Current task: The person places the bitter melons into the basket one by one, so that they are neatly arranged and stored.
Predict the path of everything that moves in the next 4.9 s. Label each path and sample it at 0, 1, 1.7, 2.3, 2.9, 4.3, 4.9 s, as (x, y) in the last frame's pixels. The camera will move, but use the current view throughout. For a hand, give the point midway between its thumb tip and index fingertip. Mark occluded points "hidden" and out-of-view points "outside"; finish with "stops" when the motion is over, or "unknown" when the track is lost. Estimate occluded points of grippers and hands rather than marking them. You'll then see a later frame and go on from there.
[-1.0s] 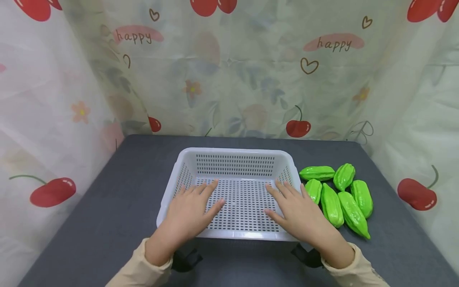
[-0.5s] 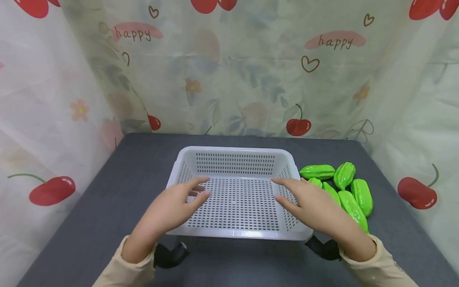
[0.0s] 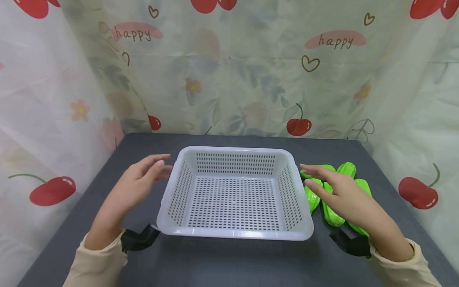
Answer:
green bitter melon: (332, 209) (332, 209) (332, 209) (332, 209) (332, 209) (325, 202) (325, 201)
left hand: (171, 158) (166, 166) (174, 177) stops
right hand: (299, 174) (327, 178) (329, 187) (332, 190) (331, 193) (322, 202) (321, 201)

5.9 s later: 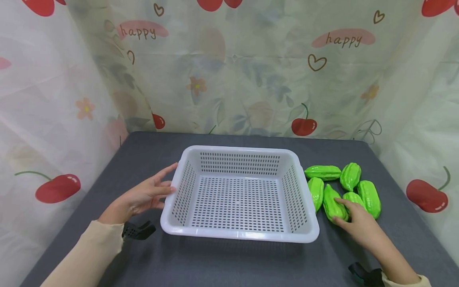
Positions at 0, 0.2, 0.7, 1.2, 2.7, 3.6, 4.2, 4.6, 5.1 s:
green bitter melon: (334, 205) (337, 205) (339, 205) (344, 202) (317, 160) (259, 157) (236, 174) (222, 180) (210, 191)
right hand: (329, 206) (329, 206) (332, 206) (338, 205) (317, 160) (264, 143) (239, 155) (225, 161) (214, 171)

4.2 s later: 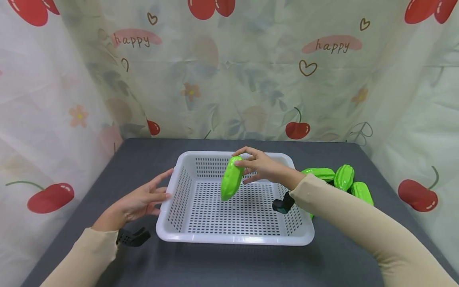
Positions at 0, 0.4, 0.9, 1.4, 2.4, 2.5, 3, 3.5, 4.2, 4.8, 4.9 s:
green bitter melon: (232, 178) (218, 185) (206, 196) (198, 197) (195, 195) stops
right hand: (234, 159) (220, 166) (209, 175) (203, 181) (199, 180) (199, 181) (199, 181) (200, 180) (202, 182) (222, 159) (229, 154)

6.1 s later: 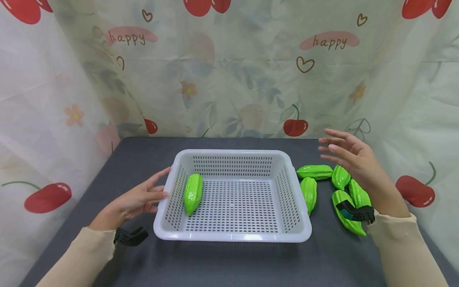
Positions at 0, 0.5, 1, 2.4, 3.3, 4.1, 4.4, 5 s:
green bitter melon: (308, 195) (308, 195) (308, 195) (309, 195) (321, 166) (292, 146) (273, 148) (246, 160)
right hand: (322, 141) (320, 166) (315, 180) (307, 182) (320, 153) (295, 133) (275, 137) (248, 149)

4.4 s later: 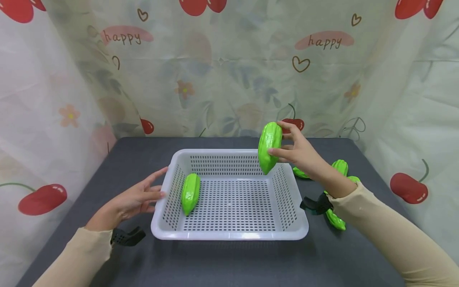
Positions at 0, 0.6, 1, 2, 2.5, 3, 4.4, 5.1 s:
green bitter melon: (270, 147) (244, 159) (226, 170) (210, 193) stops
right hand: (272, 136) (245, 148) (228, 158) (211, 181) stops

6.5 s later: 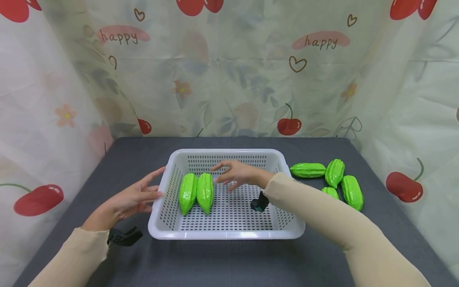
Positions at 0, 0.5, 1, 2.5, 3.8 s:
right hand: (214, 175) (234, 148) (280, 130) (336, 188) (328, 193)

